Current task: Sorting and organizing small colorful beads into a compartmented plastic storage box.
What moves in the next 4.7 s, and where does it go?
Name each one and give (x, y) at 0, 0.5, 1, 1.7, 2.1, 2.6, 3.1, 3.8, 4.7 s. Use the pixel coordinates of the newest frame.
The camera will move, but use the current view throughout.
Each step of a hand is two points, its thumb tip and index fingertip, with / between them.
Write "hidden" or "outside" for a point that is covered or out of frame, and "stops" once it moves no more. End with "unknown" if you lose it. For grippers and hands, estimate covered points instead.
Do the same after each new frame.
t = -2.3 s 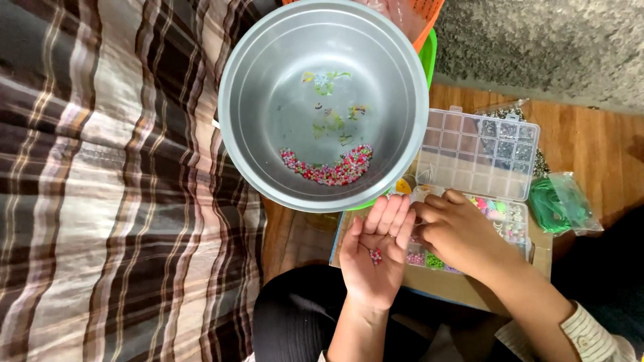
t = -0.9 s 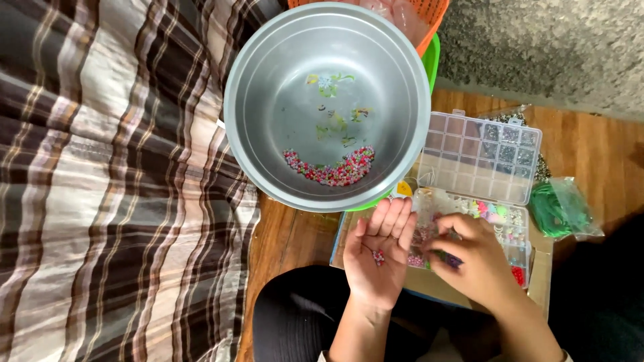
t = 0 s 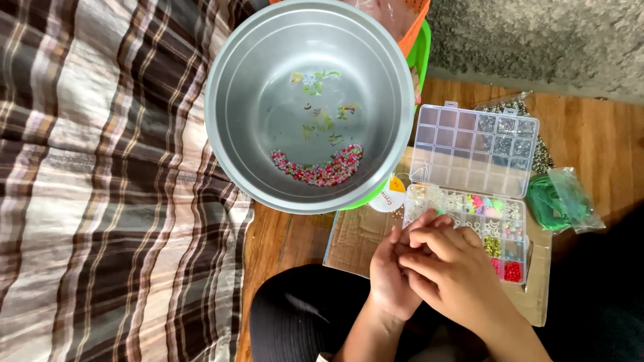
small handful of colorful beads: (370, 254) (367, 254) (419, 270) (457, 287) (449, 281) (458, 289) (458, 293) (443, 276) (441, 277)
left hand: (399, 229)/(436, 215) (351, 217)/(374, 200) (407, 231)/(448, 219) (447, 246)/(492, 240) (435, 238)/(476, 232) (446, 247)/(492, 242) (448, 252)/(492, 248) (425, 233)/(465, 225) (425, 235)/(463, 226)
right hand: (410, 273)/(401, 258) (425, 265)/(423, 254) (428, 286)/(429, 274) (467, 297)/(466, 287) (520, 280)/(521, 268) (467, 299)/(468, 290) (467, 307)/(469, 298) (515, 271)/(515, 262) (513, 272)/(509, 268)

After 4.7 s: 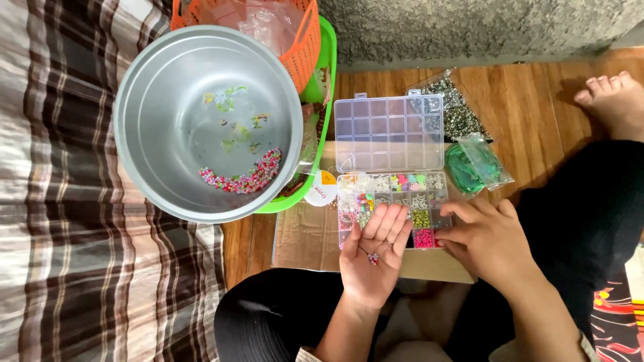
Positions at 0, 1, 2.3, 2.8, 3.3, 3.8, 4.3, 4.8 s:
small handful of colorful beads: (373, 258) (372, 257) (370, 258) (377, 259) (388, 264) (399, 268) (410, 273) (390, 263)
left hand: (355, 223)/(385, 207) (354, 222)/(384, 205) (352, 223)/(382, 207) (360, 225)/(390, 208) (371, 228)/(412, 214) (401, 236)/(418, 244) (409, 237)/(439, 238) (383, 221)/(421, 214)
right hand: (445, 241)/(441, 238) (445, 245)/(439, 236) (437, 244)/(438, 238) (421, 253)/(417, 241) (397, 275)/(394, 267) (413, 281)/(413, 278) (420, 274)/(412, 267) (465, 236)/(464, 229)

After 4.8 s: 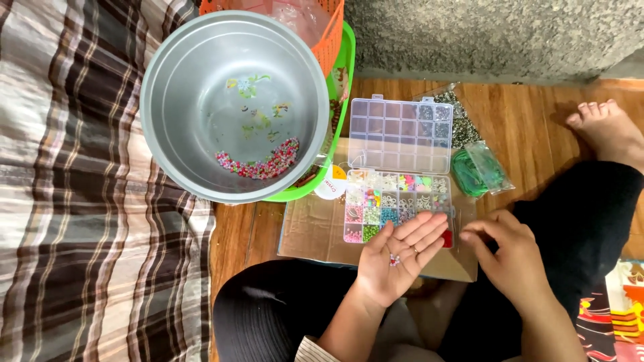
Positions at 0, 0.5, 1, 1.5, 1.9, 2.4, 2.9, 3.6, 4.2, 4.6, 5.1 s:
small handful of colorful beads: (394, 260) (399, 264) (400, 264) (400, 264) (391, 260) (395, 268) (342, 249) (330, 242) (337, 243) (352, 248) (341, 243)
left hand: (390, 220)/(428, 214) (394, 224)/(434, 219) (396, 225)/(437, 222) (396, 225)/(434, 218) (385, 220)/(421, 211) (391, 226)/(420, 224) (327, 208)/(360, 193) (311, 206)/(342, 183) (324, 208)/(352, 188) (341, 212)/(375, 194) (325, 210)/(351, 189)
right hand: (468, 239)/(467, 233) (409, 276)/(408, 266) (403, 269)/(405, 264) (465, 236)/(463, 227) (436, 248)/(432, 235) (402, 265)/(399, 258) (422, 227)/(418, 224) (383, 216)/(385, 216) (408, 239)/(401, 237) (365, 259)/(361, 247) (383, 231)/(381, 225)

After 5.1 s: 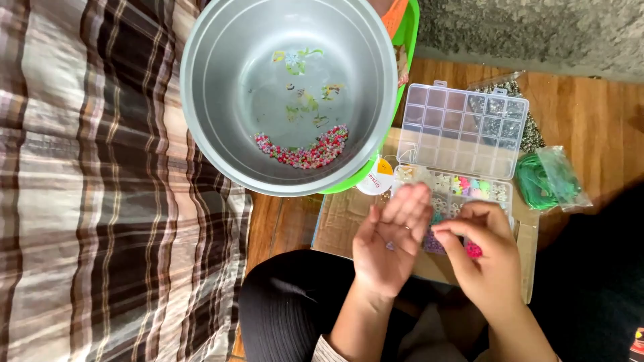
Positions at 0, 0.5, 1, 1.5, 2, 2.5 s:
gray round basin: (289, 88) (289, 88) (289, 88) (289, 88) (331, 131) (356, 150)
left hand: (375, 206)/(409, 188) (374, 199)/(396, 233) (425, 198)/(439, 242) (397, 231)/(475, 226) (318, 219)/(310, 199) (339, 220)/(312, 195)
right hand: (439, 237)/(438, 230) (538, 215)/(525, 204) (572, 232)/(558, 222) (590, 237)/(570, 226) (361, 221)/(349, 192) (390, 233)/(365, 221)

